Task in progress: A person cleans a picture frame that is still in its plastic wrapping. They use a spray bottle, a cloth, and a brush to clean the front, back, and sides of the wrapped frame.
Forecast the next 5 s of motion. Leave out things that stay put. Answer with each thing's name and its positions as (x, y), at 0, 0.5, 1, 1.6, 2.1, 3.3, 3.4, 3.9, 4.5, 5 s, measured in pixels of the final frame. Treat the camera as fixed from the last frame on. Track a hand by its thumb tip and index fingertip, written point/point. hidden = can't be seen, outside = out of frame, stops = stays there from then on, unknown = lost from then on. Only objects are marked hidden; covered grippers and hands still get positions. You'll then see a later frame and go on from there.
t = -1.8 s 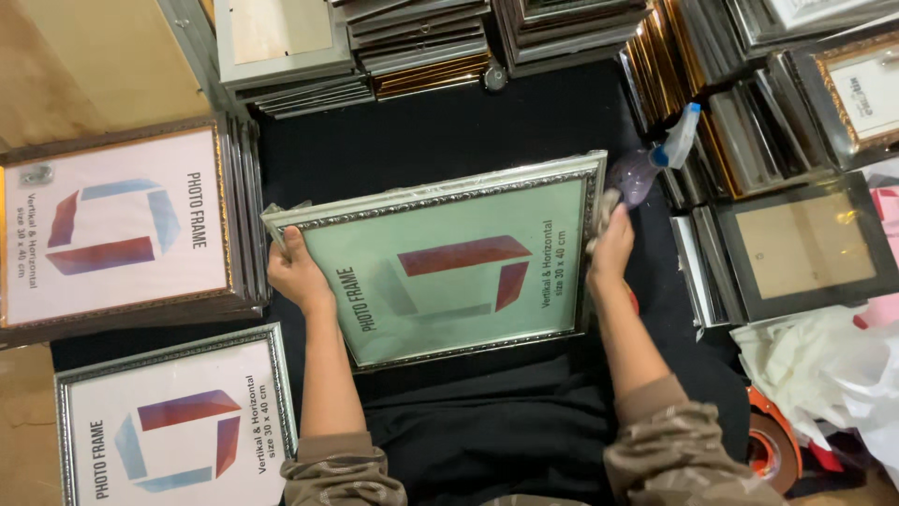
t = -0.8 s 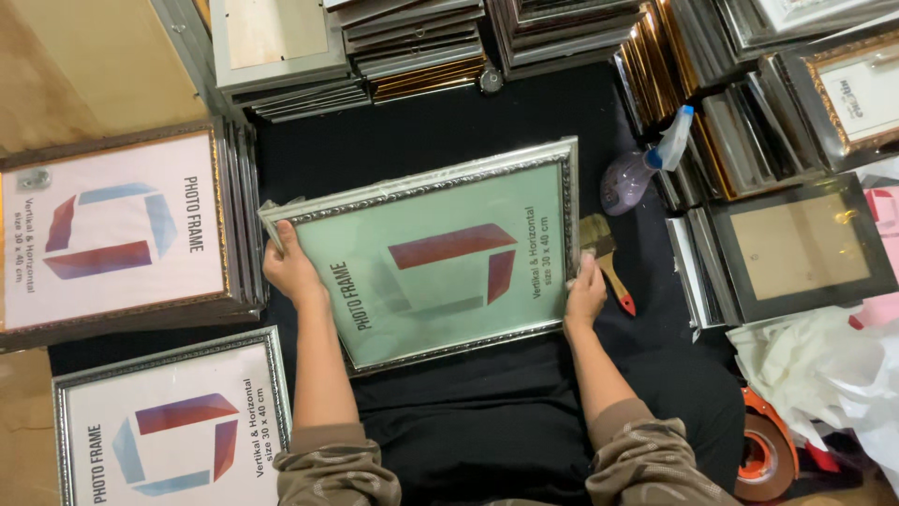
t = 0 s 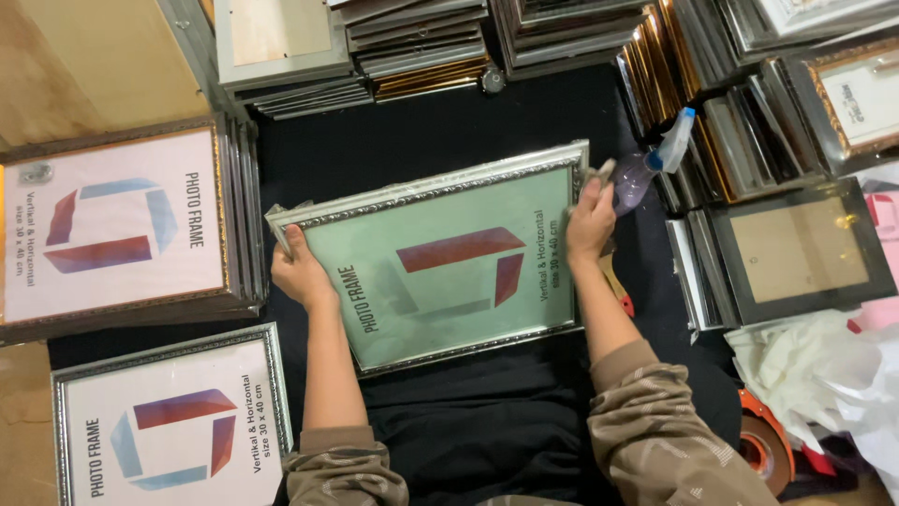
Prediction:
silver picture frame with green insert: (445, 267) (441, 267) (445, 267) (435, 267) (423, 266) (440, 230) (459, 222) (466, 238) (454, 268) (460, 264)
small beige cloth: (600, 176) (595, 258) (598, 180) (587, 275) (572, 263) (605, 168) (610, 130) (530, 75) (463, 105) (407, 131)
left hand: (289, 227)/(301, 241) (290, 225)/(299, 241) (289, 227)/(296, 251) (287, 228)/(296, 253) (256, 236)/(267, 253) (285, 255)/(298, 259) (306, 274)/(318, 278) (365, 351)/(362, 367) (325, 191)/(331, 203) (335, 181)/(348, 199)
right hand: (590, 181)/(581, 191) (600, 258)/(593, 265) (592, 189)/(583, 196) (598, 273)/(589, 274) (577, 247)/(567, 258) (610, 162)/(606, 186) (610, 130)/(609, 152) (532, 73)/(553, 105) (455, 115)/(475, 125) (414, 140)/(416, 130)

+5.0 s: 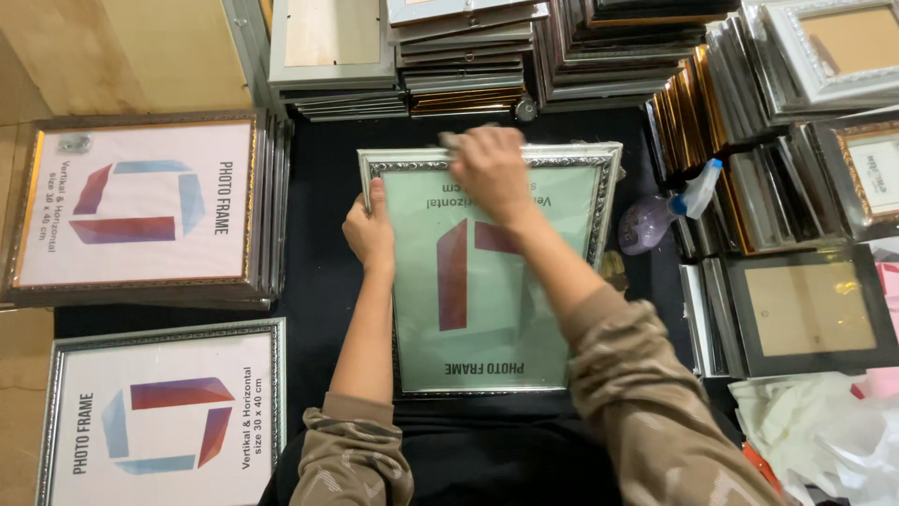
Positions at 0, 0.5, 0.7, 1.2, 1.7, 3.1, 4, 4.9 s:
silver picture frame with green insert: (485, 277) (485, 280) (485, 281) (485, 281) (480, 282) (485, 278) (479, 284) (467, 281)
small beige cloth: (452, 142) (575, 146) (496, 161) (518, 143) (621, 235) (457, 160) (581, 281) (565, 293)
left hand: (375, 181)/(382, 201) (359, 190)/(377, 202) (358, 190)/(377, 196) (362, 188)/(376, 194) (369, 189)/(376, 206) (368, 186)/(381, 199) (369, 200)/(375, 214) (350, 201)/(357, 216)
right hand: (458, 152)/(462, 142) (554, 146)/(552, 124) (447, 156)/(446, 139) (543, 147)/(534, 132) (568, 253)/(582, 228) (408, 167)/(405, 157) (605, 262)/(612, 252) (556, 283)/(572, 275)

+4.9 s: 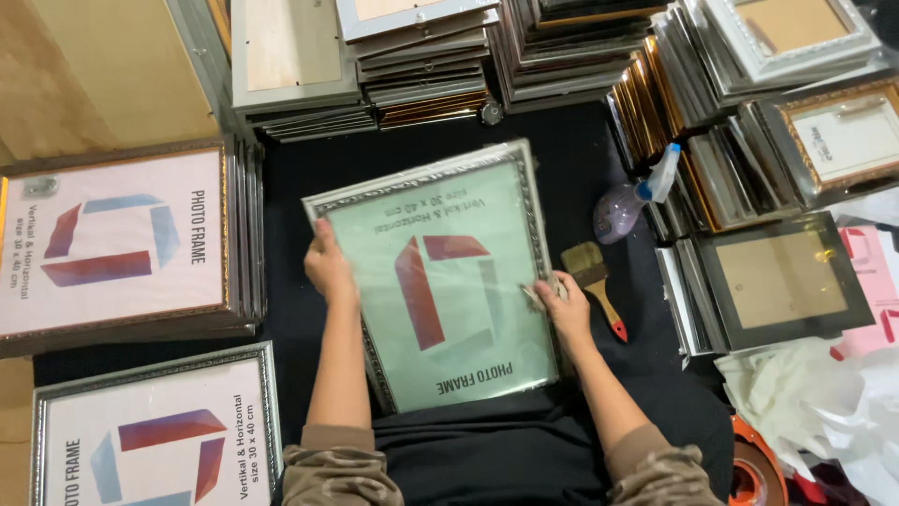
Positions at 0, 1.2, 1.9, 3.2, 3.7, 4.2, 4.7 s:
small beige cloth: (545, 291) (463, 199) (355, 203) (467, 176) (594, 160) (588, 277) (578, 237)
left hand: (321, 219)/(332, 233) (300, 249)/(297, 252) (290, 215)/(309, 225) (284, 227)/(304, 234) (284, 228)/(306, 237) (284, 227)/(304, 235) (276, 230)/(295, 237)
right hand: (535, 282)/(550, 273) (456, 171)/(472, 176) (353, 194)/(367, 199) (447, 189)/(455, 194) (613, 138)/(608, 156) (604, 255)/(596, 266) (571, 225)/(585, 224)

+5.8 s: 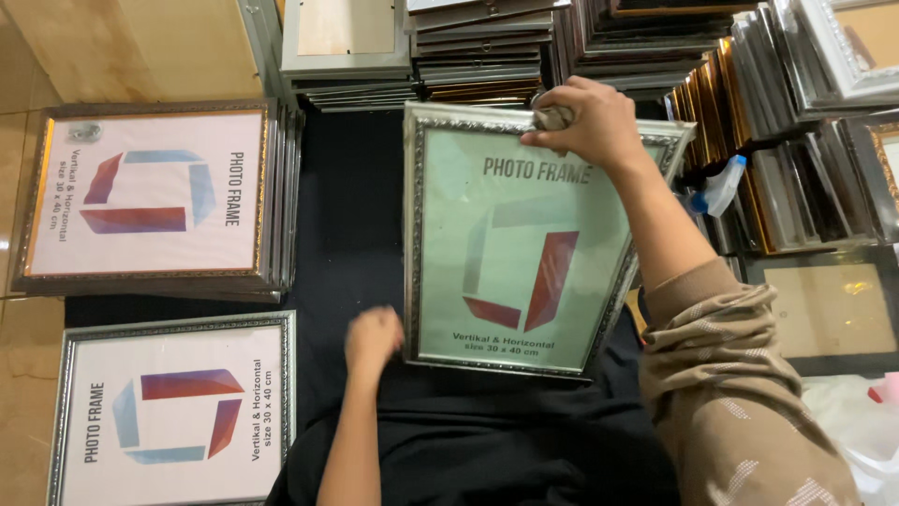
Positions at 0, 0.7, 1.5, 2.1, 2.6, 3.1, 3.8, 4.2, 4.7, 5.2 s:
silver picture frame with green insert: (523, 256) (497, 272) (496, 279) (498, 290) (497, 287) (486, 280) (485, 268) stops
small beige cloth: (553, 117) (370, 163) (456, 129) (621, 166) (617, 159) (590, 282) (566, 243) (433, 257) (522, 176) (416, 224)
left hand: (385, 313)/(395, 336) (361, 174)/(375, 178) (359, 186)/(373, 192) (367, 193)/(380, 202) (366, 195)/(375, 201) (380, 195)/(389, 203) (418, 261)/(407, 235) (415, 261)/(402, 237) (413, 258)/(400, 237) (403, 258)/(394, 237)
right hand: (521, 142)/(538, 111) (369, 148)/(388, 142) (442, 144)/(446, 145) (606, 177)/(635, 152) (626, 166)/(634, 150) (581, 273)/(593, 275) (552, 255)/(576, 237) (429, 274)/(423, 260) (509, 179)/(520, 161) (412, 251)/(405, 235)

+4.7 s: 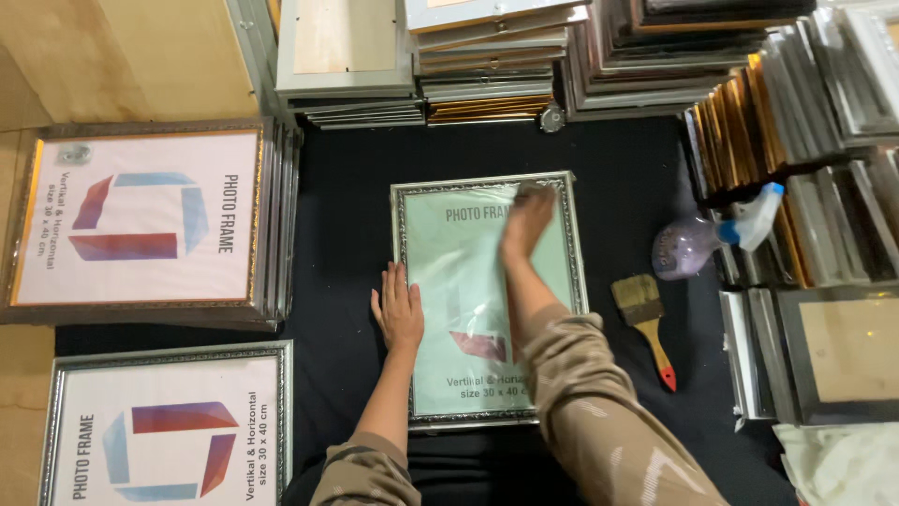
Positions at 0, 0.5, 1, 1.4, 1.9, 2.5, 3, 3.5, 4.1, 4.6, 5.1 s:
small beige cloth: (531, 195) (416, 248) (493, 228) (430, 383) (489, 213) (534, 240) (562, 357) (561, 212) (562, 390) (448, 396) (612, 346)
left hand: (415, 284)/(401, 262) (404, 285)/(394, 262) (397, 289)/(394, 265) (398, 287)/(395, 266) (415, 286)/(411, 265) (414, 286)/(404, 264) (409, 285)/(397, 264) (410, 285)/(400, 265) (409, 284)/(399, 263) (425, 288)/(402, 262) (425, 290)/(402, 263)
right hand: (516, 198)/(528, 179) (414, 275)/(407, 258) (483, 244)/(480, 224) (444, 397)/(429, 383) (489, 241)/(481, 231) (536, 250)/(527, 242) (567, 364)/(550, 351) (565, 225)/(554, 205) (565, 397)/(541, 378) (424, 428)/(400, 415) (598, 365)/(576, 347)

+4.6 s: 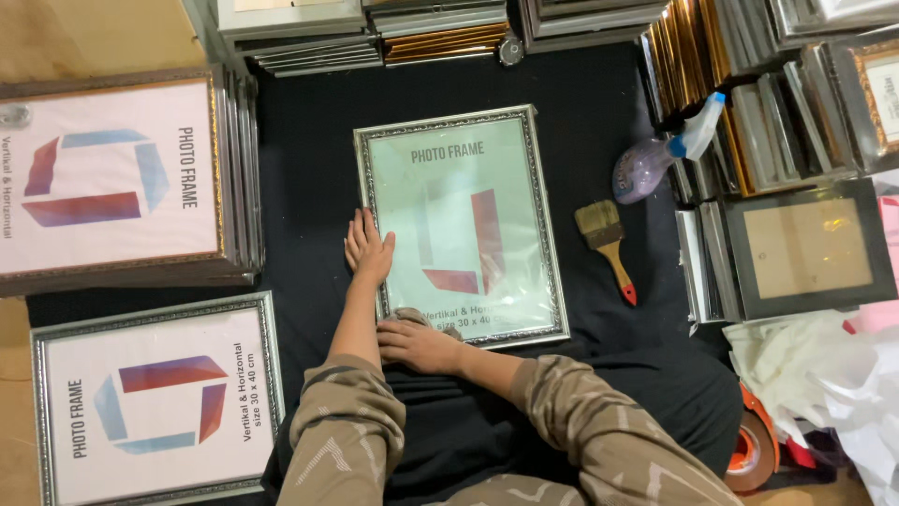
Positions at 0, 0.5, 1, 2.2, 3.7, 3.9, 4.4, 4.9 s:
silver picture frame with green insert: (458, 228) (458, 228) (458, 228) (458, 228) (460, 237) (466, 237) (477, 240) (476, 239)
small beige cloth: (413, 320) (558, 252) (494, 153) (351, 147) (586, 253) stops
paintbrush with red-tipped handle: (607, 247) (607, 247) (607, 247) (607, 247) (607, 247) (595, 236) (625, 172) (420, 97)
left hand: (392, 233)/(367, 209) (391, 234)/(366, 209) (379, 234)/(365, 211) (352, 238)/(341, 222) (370, 214)/(368, 228) (378, 220)/(372, 234) (387, 226)/(380, 240) (386, 229)/(381, 243)
right hand: (398, 360)/(375, 351) (556, 286)/(536, 272) (498, 183)/(495, 167) (372, 198)/(355, 187) (597, 233)/(622, 232) (593, 248)/(622, 242) (613, 197)/(641, 190) (446, 136)/(451, 122)

